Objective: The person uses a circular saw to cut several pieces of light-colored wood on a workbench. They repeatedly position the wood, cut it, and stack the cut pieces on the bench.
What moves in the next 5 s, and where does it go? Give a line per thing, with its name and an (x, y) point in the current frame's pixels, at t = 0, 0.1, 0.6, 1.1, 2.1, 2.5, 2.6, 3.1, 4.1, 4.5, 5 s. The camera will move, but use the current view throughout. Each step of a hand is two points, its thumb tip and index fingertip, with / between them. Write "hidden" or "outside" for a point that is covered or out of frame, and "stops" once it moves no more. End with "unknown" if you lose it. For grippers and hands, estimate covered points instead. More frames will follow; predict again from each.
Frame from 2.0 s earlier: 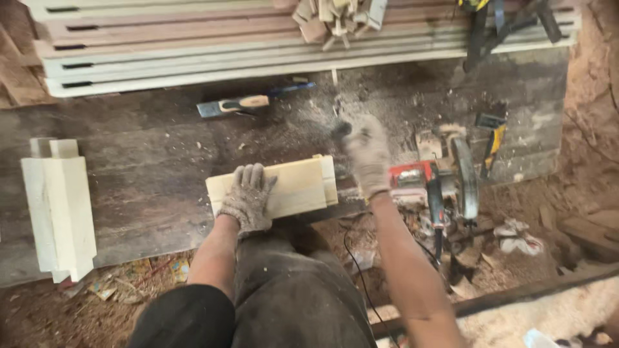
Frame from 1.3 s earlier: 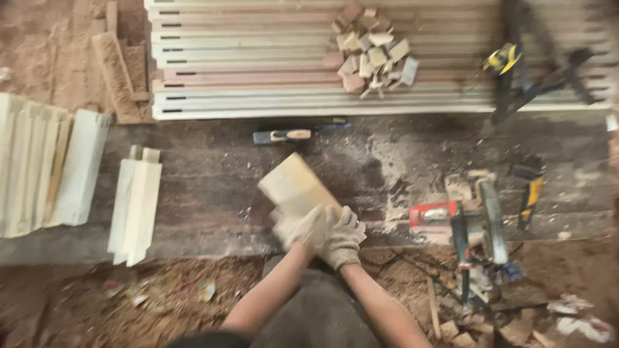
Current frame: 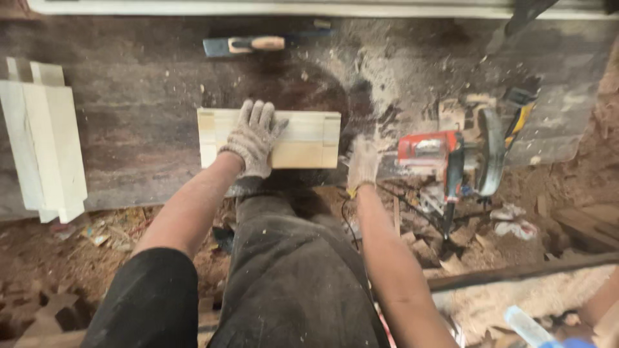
red circular saw: (453, 155) (453, 155) (453, 155) (453, 155) (448, 153) (430, 187) (398, 202) (353, 202) (353, 202) (352, 201) (352, 195)
short yellowish slotted board: (270, 155) (269, 152) (268, 155) (267, 154) (305, 165) (308, 164) (305, 163) (308, 163) stops
short pale slotted board: (269, 126) (268, 123) (267, 127) (266, 125) (305, 138) stops
left hand: (266, 165)/(282, 117) (266, 165)/(283, 116) (264, 170)/(282, 118) (262, 168)/(281, 119) (303, 189)/(312, 131) (297, 182)/(305, 132) (296, 182)/(305, 133) (298, 179)/(309, 133) (304, 184)/(312, 136) stops
right hand: (355, 136)/(349, 139) (354, 133)/(345, 141) (354, 111)/(345, 122) (350, 123)/(343, 131) (438, 157)/(452, 156) (443, 194)/(436, 199) (414, 220)/(410, 220) (358, 223)/(357, 223) (357, 223)/(357, 220) (357, 220)/(357, 217) (357, 215)/(356, 213)

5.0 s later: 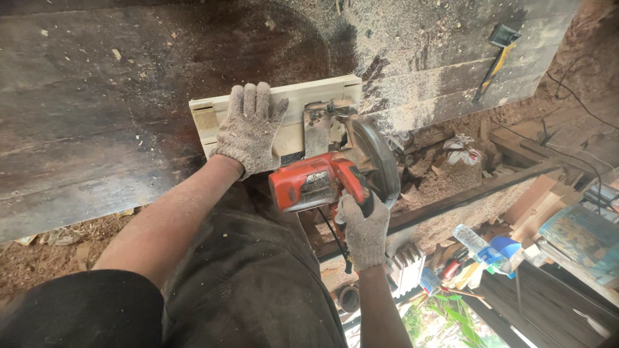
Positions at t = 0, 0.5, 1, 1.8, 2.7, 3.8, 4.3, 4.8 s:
red circular saw: (335, 169) (335, 162) (333, 152) (334, 136) (339, 117) (403, 143) (429, 117) (427, 120)
short yellowish slotted board: (280, 137) (278, 139) (276, 139) (276, 137) (279, 135) (289, 135) (294, 132) (262, 130)
short pale slotted board: (276, 102) (276, 103) (272, 105) (272, 106) (274, 106) (285, 105) (291, 100) (253, 96)
left hand: (274, 156)/(282, 98) (276, 159)/(282, 98) (273, 145)/(282, 99) (279, 147)/(282, 102) (279, 146)/(282, 104) (278, 155)/(285, 104) (284, 158)/(289, 99) (244, 151)/(245, 89)
right hand: (346, 197)/(344, 192) (347, 190)/(345, 184) (346, 183)/(345, 177) (346, 169)/(347, 160) (351, 150)/(351, 143) (407, 167)/(413, 160) (420, 122)/(429, 121) (334, 127)/(342, 117)

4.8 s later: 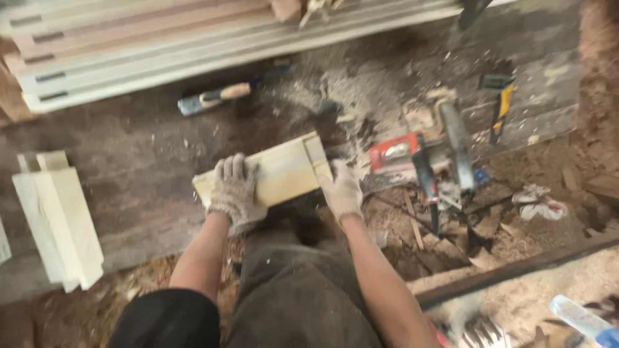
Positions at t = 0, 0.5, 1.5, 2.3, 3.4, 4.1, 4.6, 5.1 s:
short yellowish slotted board: (267, 189) (259, 196) (269, 194) (266, 201) (273, 209) (270, 203) (268, 198) (270, 196)
short pale slotted board: (259, 165) (253, 174) (259, 169) (256, 167) (265, 180) (263, 176) stops
left hand: (258, 207)/(253, 162) (256, 213)/(251, 171) (244, 218)/(209, 206) (205, 210)/(204, 193) (209, 216)/(206, 212) (240, 207)/(213, 189) (277, 210)/(276, 162) (274, 214)/(275, 166)
right hand: (323, 177)/(331, 168) (309, 161)/(318, 154) (325, 196)/(331, 178) (316, 161)/(321, 154) (331, 181)/(332, 172) (330, 170)/(332, 163) (287, 216)/(286, 200) (342, 169)/(340, 171)

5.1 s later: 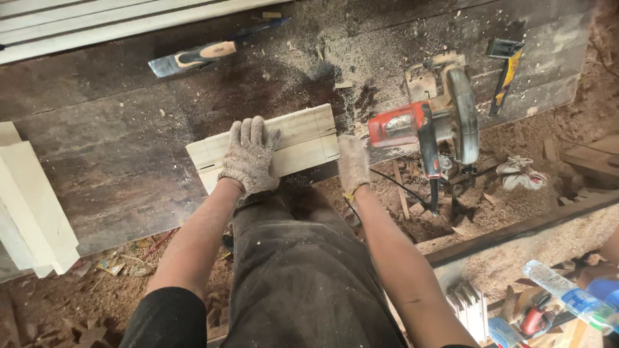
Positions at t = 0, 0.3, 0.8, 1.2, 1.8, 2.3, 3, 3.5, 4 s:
red circular saw: (426, 123) (426, 123) (426, 123) (423, 122) (430, 125) (335, 200) (330, 191) stops
short yellowish slotted board: (268, 161) (267, 160) (265, 161) (267, 162) (274, 163) (276, 163) (281, 163) stops
short pale slotted board: (261, 135) (261, 133) (258, 134) (260, 137) (268, 137) (270, 138) (274, 139) stops
right hand: (346, 134)/(343, 137) (348, 143)/(341, 141) (344, 137)/(337, 144) (414, 149)/(430, 134) (425, 135)/(427, 142) (341, 224)/(343, 220) (340, 213)/(339, 211) stops

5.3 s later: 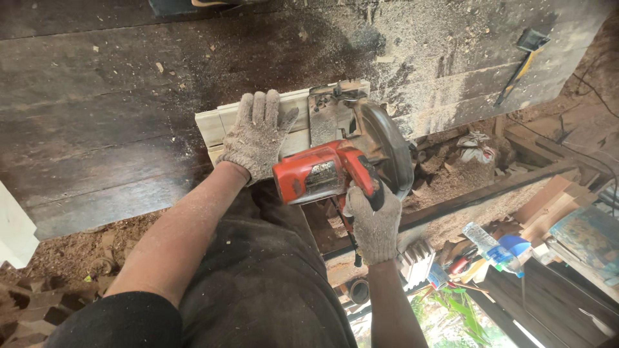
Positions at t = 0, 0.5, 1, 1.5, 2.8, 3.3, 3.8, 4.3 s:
red circular saw: (343, 157) (343, 148) (343, 137) (344, 127) (447, 129) (457, 125) stops
small wood offcut: hidden hidden hidden hidden (362, 131) (362, 131) (367, 122) (405, 52)
left hand: (278, 141)/(294, 105) (276, 142)/(295, 106) (287, 153)/(293, 107) (290, 151)/(295, 110) (282, 158)/(294, 100) (277, 161)/(284, 96) (275, 158)/(282, 97) (275, 160)/(285, 101)
right hand: (353, 191)/(353, 182) (354, 183)/(355, 175) (354, 175)/(354, 167) (357, 165)/(357, 157) (432, 139)/(444, 134) (414, 140)/(429, 129) (363, 121)/(366, 114) (405, 58)/(396, 39)

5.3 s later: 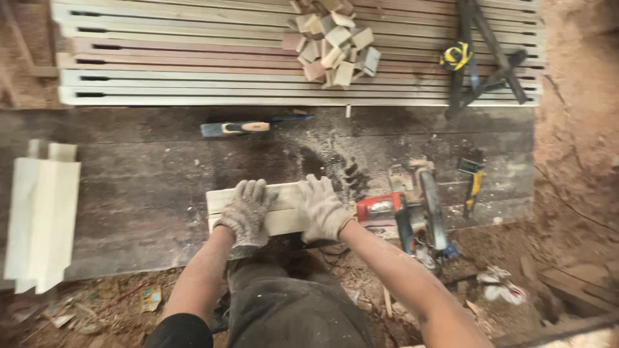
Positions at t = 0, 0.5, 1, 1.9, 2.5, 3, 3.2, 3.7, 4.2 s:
red circular saw: (404, 208) (404, 208) (404, 208) (404, 208) (404, 208) (404, 208) (404, 208) (403, 206) (388, 245)
short yellowish slotted board: (272, 222) (260, 204) (279, 192) (254, 198) (258, 196) (258, 198) (263, 194) (278, 202) (284, 200)
short pale slotted board: (270, 197) (279, 186) (290, 216) (256, 223) (260, 221) (260, 222) (265, 218) (282, 225) (287, 224)
left hand: (263, 231)/(274, 190) (294, 206)/(247, 204) (291, 225)/(297, 188) (260, 238)/(267, 194) (263, 237)/(271, 191) (263, 236)/(272, 191) (265, 230)/(274, 190) (285, 247)/(289, 196) (278, 243)/(287, 198)
right hand: (305, 216)/(298, 182) (296, 241)/(305, 203) (318, 234)/(324, 221) (329, 184)/(327, 187) (327, 180)/(322, 188) (332, 176)/(330, 184) (351, 203)/(352, 198) (391, 213)/(401, 211) (403, 257)/(397, 259)

